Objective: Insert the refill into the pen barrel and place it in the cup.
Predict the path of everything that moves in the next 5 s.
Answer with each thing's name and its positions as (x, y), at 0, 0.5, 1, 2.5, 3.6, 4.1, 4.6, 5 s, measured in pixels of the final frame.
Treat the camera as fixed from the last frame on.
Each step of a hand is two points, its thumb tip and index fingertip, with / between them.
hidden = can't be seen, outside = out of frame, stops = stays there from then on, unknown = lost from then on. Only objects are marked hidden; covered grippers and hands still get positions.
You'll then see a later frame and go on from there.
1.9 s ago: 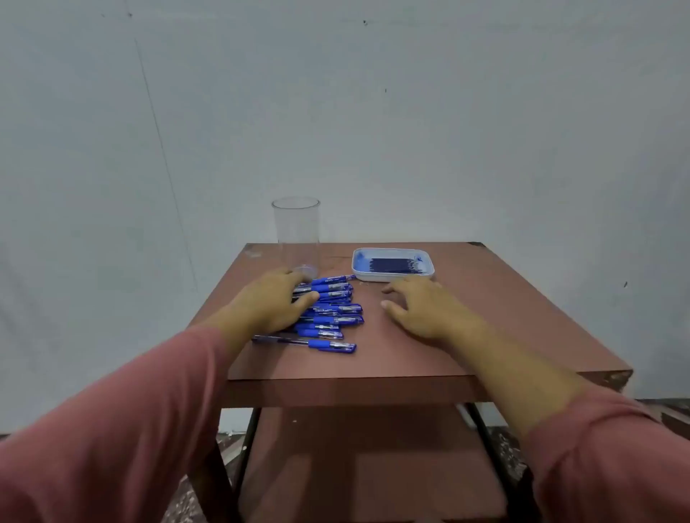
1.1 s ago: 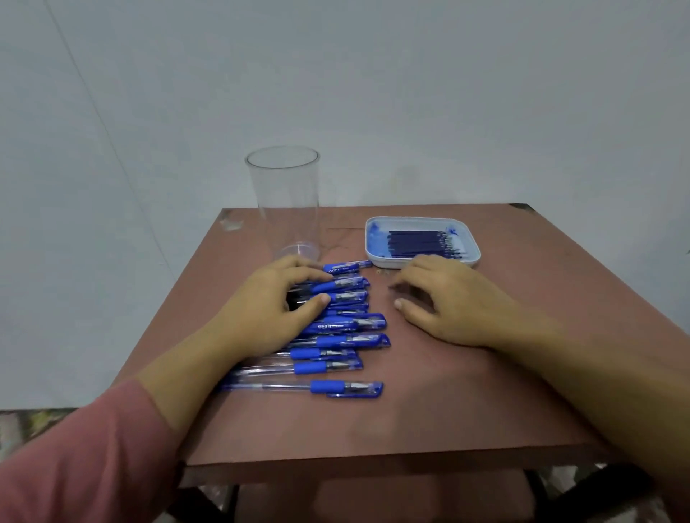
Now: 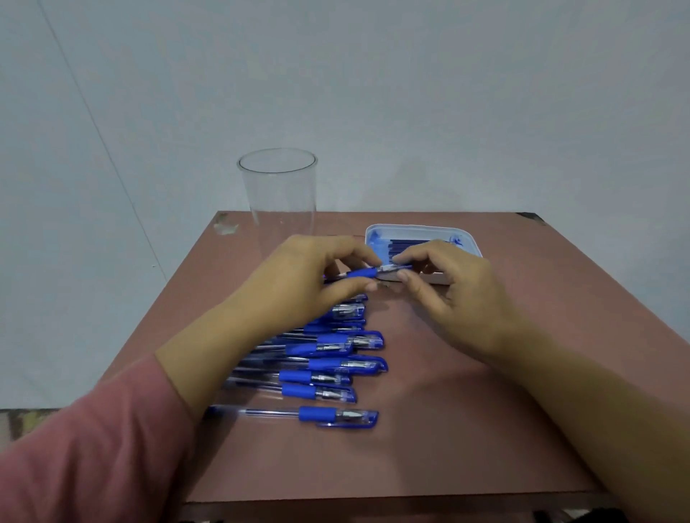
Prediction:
blue-grip clear pen barrel: (341, 277) (338, 288) (327, 284) (332, 287) (327, 286) (326, 284) (317, 278) (314, 277)
clear pen cap with blue clip: (396, 270) (385, 284) (401, 285) (400, 326) stops
silver cone pen tip: hidden hidden (367, 277) (378, 284) (375, 284) (377, 283) (401, 271) (389, 307)
left hand: (375, 286)/(381, 268) (364, 289)/(383, 278) (353, 294)/(367, 273) (358, 293)/(374, 273) (357, 296)/(366, 274) (356, 292)/(366, 272) (341, 285)/(351, 265) (337, 285)/(347, 265)
right hand: (403, 271)/(396, 260) (389, 283)/(388, 274) (408, 287)/(407, 280) (385, 286)/(377, 270) (383, 281)/(375, 277) (377, 291)/(374, 264) (402, 275)/(395, 266) (394, 306)/(382, 309)

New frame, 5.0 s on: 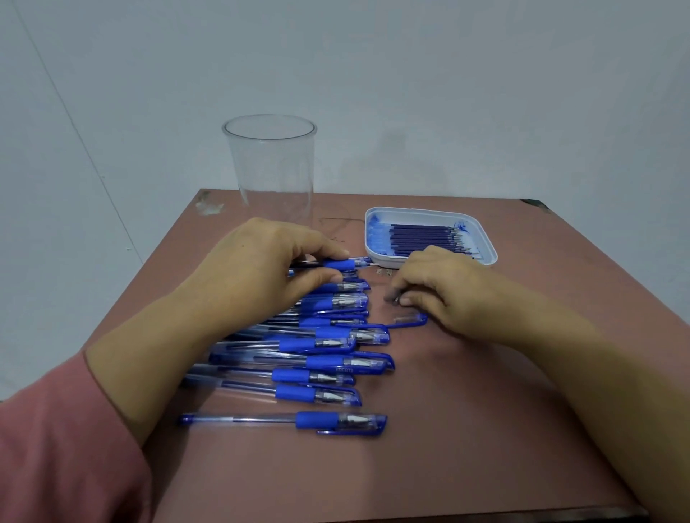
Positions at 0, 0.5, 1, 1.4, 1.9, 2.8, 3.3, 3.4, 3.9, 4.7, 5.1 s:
blue ink refill: hidden (384, 267) (397, 264) (409, 266) (438, 263) (425, 286) stops
blue ink refill: hidden hidden hidden hidden hidden hidden hidden (418, 247) (431, 245) (414, 266) (406, 260)
left hand: (338, 274)/(349, 251) (352, 279)/(361, 257) (362, 278)/(367, 255) (356, 281)/(366, 256) (336, 266)/(347, 248) (336, 272)/(347, 251) (339, 270)/(349, 250) (341, 271)/(352, 252) (340, 268)/(348, 249) (340, 266)/(350, 245) (335, 265)/(343, 245)
right hand: (399, 297)/(386, 300) (390, 281)/(383, 243) (397, 273)/(386, 241) (397, 273)/(385, 246) (433, 264)/(427, 259) (429, 263)/(418, 249) (413, 250)/(407, 242) (413, 249)/(410, 244) (436, 252)/(427, 241) (410, 274)/(406, 258) (408, 265)/(399, 254)

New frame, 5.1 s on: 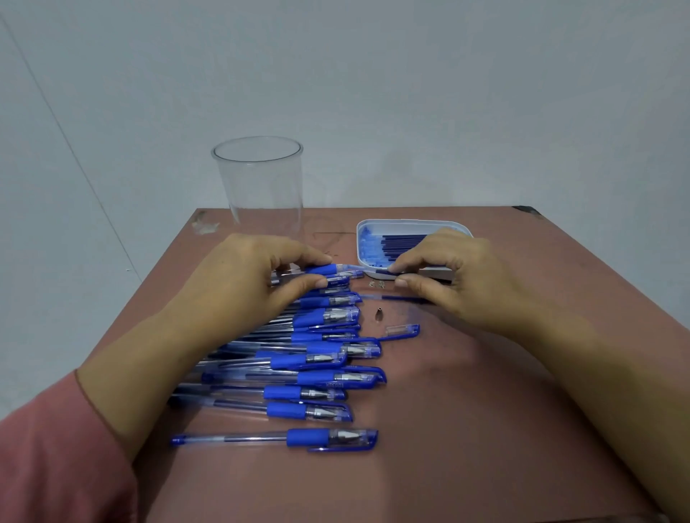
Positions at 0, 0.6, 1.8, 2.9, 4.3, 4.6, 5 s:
blue-grip clear pen barrel: (295, 272) (304, 282) (301, 276) (305, 280) (313, 285) stops
silver cone pen tip: (379, 315) (379, 315) (379, 315) (371, 277) (367, 281) stops
blue ink refill: (396, 273) (393, 276) (354, 272) (358, 274) hidden hidden hidden
left hand: (325, 280)/(332, 260) (336, 293)/(347, 271) (332, 285)/(343, 265) (337, 288)/(349, 265) (347, 295)/(356, 272) (348, 294)/(358, 271) (353, 294)/(359, 271)
right hand: (397, 277)/(389, 267) (386, 285)/(379, 251) (385, 291)/(371, 275) (380, 278)/(380, 266) (377, 284)/(370, 270) (376, 287)/(369, 269) (373, 289)/(368, 270)

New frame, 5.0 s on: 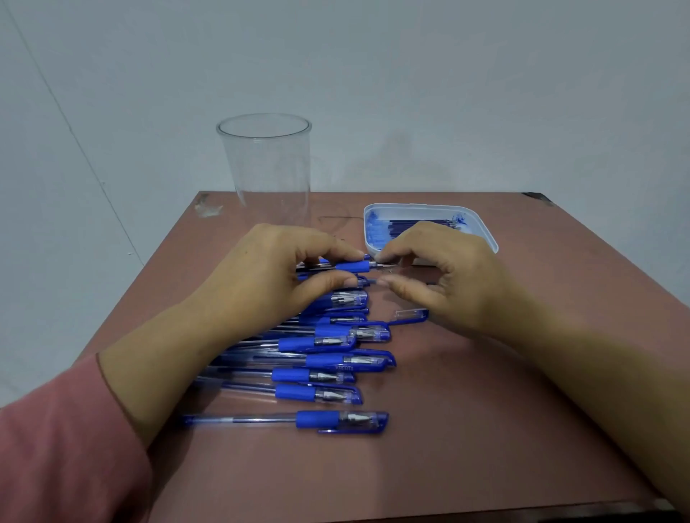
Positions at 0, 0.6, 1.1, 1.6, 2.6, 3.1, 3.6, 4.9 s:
blue-grip clear pen barrel: (323, 267) (315, 262) (318, 267) (329, 274) (363, 252) (403, 167) (297, 106) (280, 192)
blue-grip clear pen barrel: hidden hidden hidden hidden (305, 268) (305, 268) (305, 268) (328, 246)
clear pen cap with blue clip: (410, 316) (404, 318) (416, 264) (394, 269) (414, 243) (470, 147) (341, 77) (299, 152)
clear pen cap with blue clip: hidden hidden hidden hidden (350, 263) (350, 263) (350, 263) (382, 236)
left hand: (364, 276)/(369, 254) (339, 270)/(356, 246) (349, 278)/(369, 249) (358, 281)/(372, 258) (338, 310)/(319, 229) (334, 344)/(306, 262) (334, 339)/(309, 261) (335, 308)/(316, 229)
right hand: (383, 272)/(378, 253) (408, 314)/(407, 293) (413, 270)/(415, 259) (390, 274)/(383, 259) (406, 247)/(403, 239) (454, 146)/(455, 134) (334, 81)/(361, 56) (359, 233)/(352, 235)

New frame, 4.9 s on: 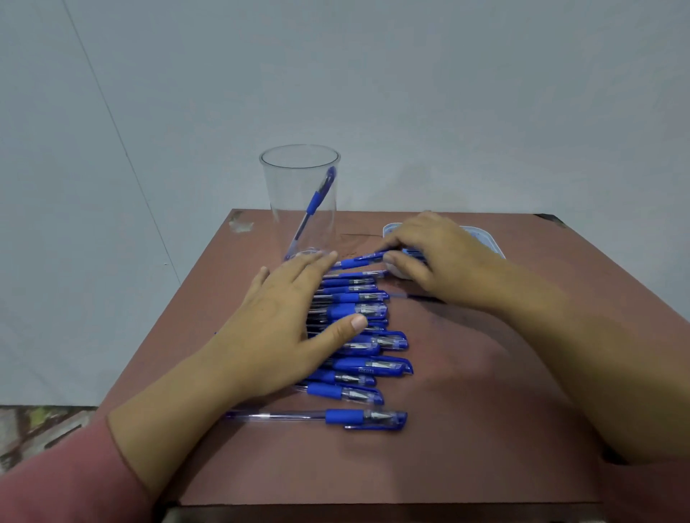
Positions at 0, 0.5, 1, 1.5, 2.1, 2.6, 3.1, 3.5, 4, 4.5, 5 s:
blue-grip clear pen barrel: (354, 262) (364, 282) (358, 278) (358, 282) (349, 281) (342, 280) (351, 286) stops
clear pen cap with blue clip: (402, 254) (422, 280) (411, 274) (411, 277) (433, 270) (419, 318) stops
silver cone pen tip: hidden hidden hidden hidden (390, 276) (392, 278) (399, 285) (399, 286) (402, 284) stops
left hand: (360, 316)/(343, 247) (386, 283)/(397, 270) (387, 284)/(391, 266) (380, 282)/(393, 271) (374, 290)/(390, 271) (360, 290)/(382, 265) (373, 296)/(388, 277) (375, 298)/(385, 280) (373, 296)/(385, 276) (376, 296)/(388, 276) (377, 294)/(390, 275)
right hand: (381, 251)/(373, 253) (415, 294)/(414, 277) (411, 272)/(406, 262) (420, 270)/(412, 265) (443, 271)/(440, 264) (426, 324)/(423, 311) (398, 284)/(397, 280) (398, 284)/(399, 282) (401, 293)/(398, 272) (402, 278)/(398, 278) (398, 289)/(397, 267)

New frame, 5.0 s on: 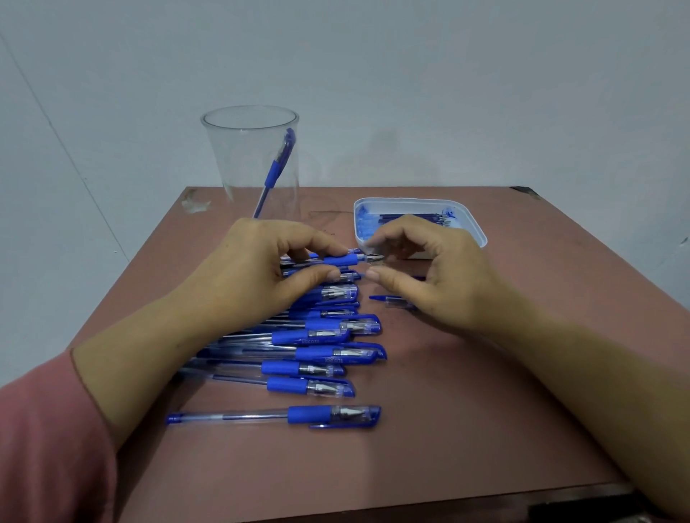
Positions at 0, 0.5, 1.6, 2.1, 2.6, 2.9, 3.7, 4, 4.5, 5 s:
blue-grip clear pen barrel: (310, 262) (302, 257) (307, 258) (311, 260) (293, 254) (291, 255) (292, 253) (292, 252) stops
silver cone pen tip: (372, 258) (392, 247) (378, 286) stops
blue ink refill: hidden (367, 253) (365, 254) (371, 258) (381, 248) (421, 256) (409, 274) stops
blue ink refill: hidden hidden hidden hidden hidden hidden hidden (416, 238) (424, 217) (411, 241)
left hand: (345, 274)/(359, 252) (331, 268)/(345, 250) (339, 270)/(352, 249) (343, 275)/(359, 252) (323, 266)/(337, 245) (321, 266)/(334, 246) (321, 263)/(334, 244) (322, 264)/(334, 243) (321, 265)/(333, 243) (322, 257)/(333, 233)
right hand: (369, 267)/(367, 243) (389, 255)/(381, 245) (372, 255)/(365, 248) (383, 261)/(372, 249) (411, 248)/(399, 239) (431, 256)/(423, 250) (424, 235)/(412, 228) (419, 240)/(416, 236) (430, 219)/(425, 216) (422, 252)/(411, 241)

